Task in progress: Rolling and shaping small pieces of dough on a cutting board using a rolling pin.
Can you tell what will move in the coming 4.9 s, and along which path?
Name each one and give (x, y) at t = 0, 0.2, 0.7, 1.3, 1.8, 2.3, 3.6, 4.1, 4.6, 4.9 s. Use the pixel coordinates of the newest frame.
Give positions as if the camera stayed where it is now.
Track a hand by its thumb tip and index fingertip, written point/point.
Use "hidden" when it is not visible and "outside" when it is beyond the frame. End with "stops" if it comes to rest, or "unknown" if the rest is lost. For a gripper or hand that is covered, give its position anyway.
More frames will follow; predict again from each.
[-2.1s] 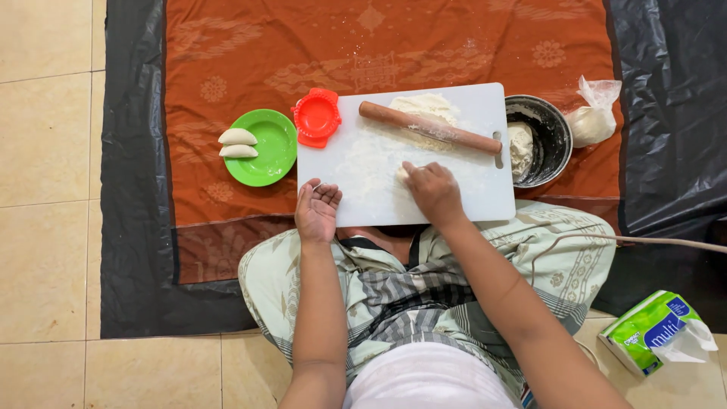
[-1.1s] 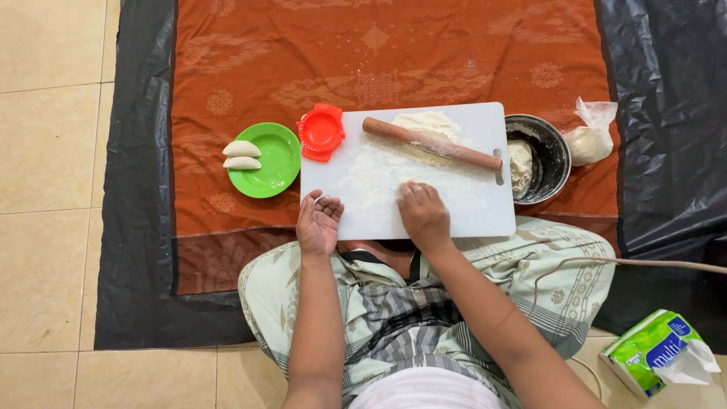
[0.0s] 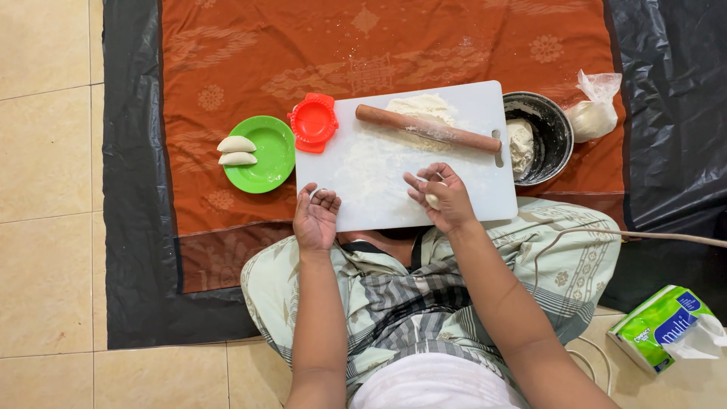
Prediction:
small piece of white dough: (433, 199) (433, 198) hidden hidden hidden hidden (400, 190) (405, 184) (405, 181) (409, 176)
right hand: (422, 185)/(433, 172) (421, 183)/(433, 170) (423, 166)/(421, 160) (402, 196)/(402, 168) (392, 199)/(398, 169) (406, 196)/(410, 188) (392, 191)/(400, 177) (405, 187)/(412, 176) (405, 182)/(407, 169) (412, 172)/(406, 164)

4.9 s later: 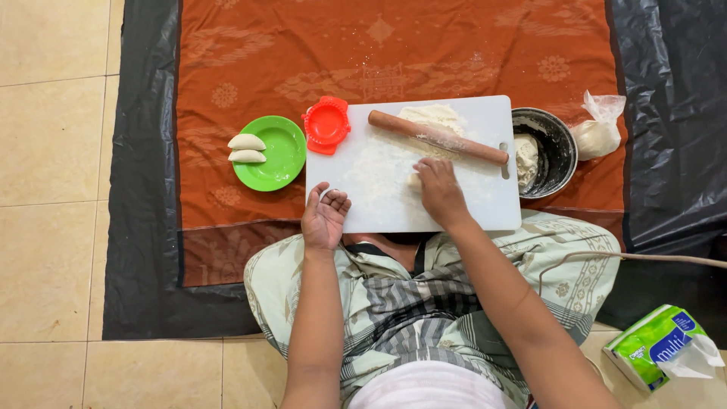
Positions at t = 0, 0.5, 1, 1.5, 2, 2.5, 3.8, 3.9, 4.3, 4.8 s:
small piece of white dough: (416, 180) (400, 179) (409, 179) (417, 185) (417, 187) (416, 187) (408, 182) (408, 185) (419, 193) (423, 185)
right hand: (419, 176)/(414, 168) (397, 184)/(397, 181) (406, 190)/(403, 178) (417, 180)/(413, 173) (411, 194)/(415, 175) (420, 185)/(421, 177) (402, 183)/(406, 171) (402, 185)/(406, 175) (406, 185)/(416, 185) (414, 178)/(411, 178)

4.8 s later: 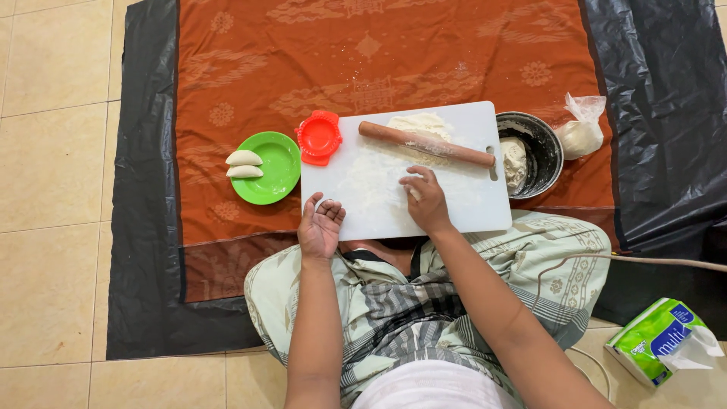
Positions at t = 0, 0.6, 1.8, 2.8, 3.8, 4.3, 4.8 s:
small piece of white dough: (413, 191) (426, 179) hidden hidden hidden (410, 197) (412, 195)
left hand: (307, 204)/(318, 195) (322, 202)/(329, 194) (383, 197)/(395, 198) (336, 196)/(342, 193) (335, 199)/(340, 194) stops
right hand: (405, 185)/(401, 185) (419, 173)/(415, 172) (404, 186)/(417, 195) (408, 197)/(406, 180) (409, 198)/(400, 190) (410, 202)/(398, 194) (430, 192)/(425, 176)

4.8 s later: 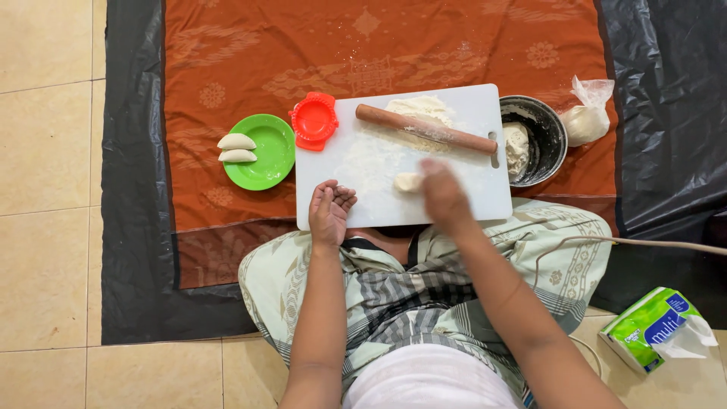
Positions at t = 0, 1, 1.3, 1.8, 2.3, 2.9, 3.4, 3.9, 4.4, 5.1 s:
wooden rolling pin: (426, 130) (418, 169) (416, 190) (412, 177) (411, 169) (411, 173) (414, 192) (417, 179) (430, 163) (446, 148)
left hand: (327, 188)/(333, 182) (391, 141)/(370, 120) (394, 177)/(370, 155) (392, 157)/(364, 134) (389, 141)/(362, 122) (393, 151)/(362, 130) (395, 185)/(370, 158) (398, 172)/(376, 147) (414, 212)/(400, 184) (392, 169)/(394, 166)
right hand: (427, 179)/(421, 161) (444, 144)/(453, 123) (439, 176)/(447, 148) (430, 154)/(441, 129) (428, 133)/(449, 115) (424, 150)/(446, 122) (430, 193)/(447, 160) (433, 170)/(448, 141) (460, 180)/(472, 162) (467, 174)/(484, 162)

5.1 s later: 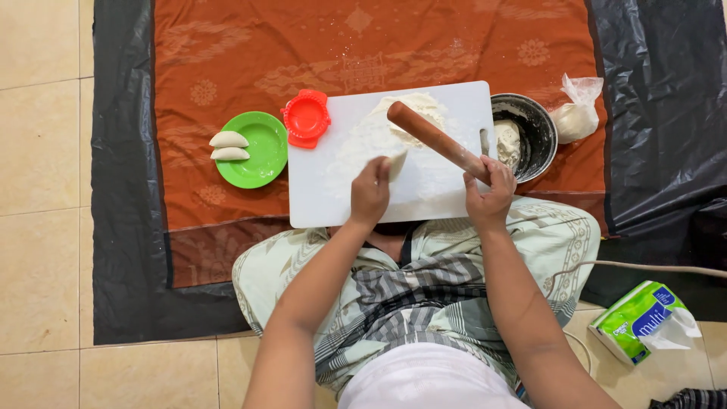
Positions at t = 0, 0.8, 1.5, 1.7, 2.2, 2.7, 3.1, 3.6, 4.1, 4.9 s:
wooden rolling pin: (441, 143) (403, 159) (404, 149) (405, 169) (401, 148) (401, 171) (399, 159) (398, 189) (437, 133) (436, 137)
left hand: (386, 164)/(389, 160) (383, 128)/(364, 102) (383, 116)/(360, 92) (389, 159)/(364, 134) (382, 116)/(358, 92) (391, 167)/(363, 134) (380, 136)/(352, 108) (347, 199)/(338, 171) (396, 163)/(373, 141) (397, 173)/(386, 153)
right hand: (462, 170)/(479, 158) (424, 136)/(440, 109) (423, 115)/(446, 79) (425, 160)/(441, 125) (418, 117)/(434, 85) (419, 162)/(434, 126) (415, 134)/(438, 101) (428, 198)/(435, 176) (461, 166)/(477, 153) (460, 163)/(476, 150)

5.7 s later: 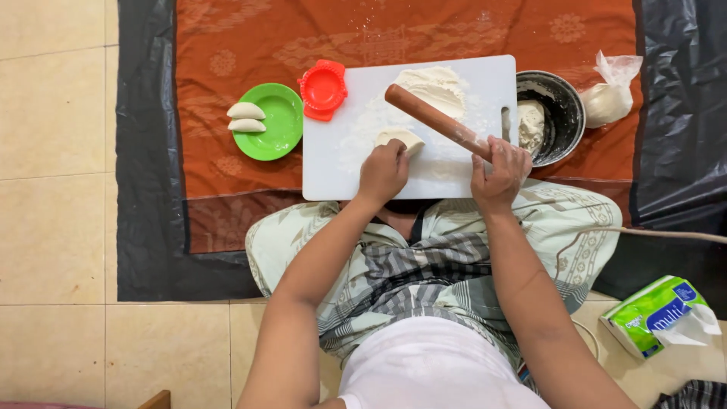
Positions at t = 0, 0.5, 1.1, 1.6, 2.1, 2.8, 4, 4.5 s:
small piece of white dough: (401, 142) (397, 137) (367, 161) (375, 159) (369, 159) stops
wooden rolling pin: (446, 125) (446, 122) (433, 136) (393, 149) (389, 164) (389, 162) (382, 156) (380, 152)
left hand: (406, 156)/(402, 151) (408, 144)/(406, 144) (341, 157)/(329, 145) (368, 121)/(348, 92) (369, 154)/(347, 125) (368, 155)/(341, 123) (321, 163)/(300, 141) (317, 163)/(300, 148)
right hand: (471, 151)/(487, 138) (471, 150)/(487, 137) (459, 162)/(473, 146) (410, 133)/(421, 107) (406, 157)/(416, 124) (407, 162)/(419, 126) (413, 162)/(413, 141) (414, 168)/(417, 160)

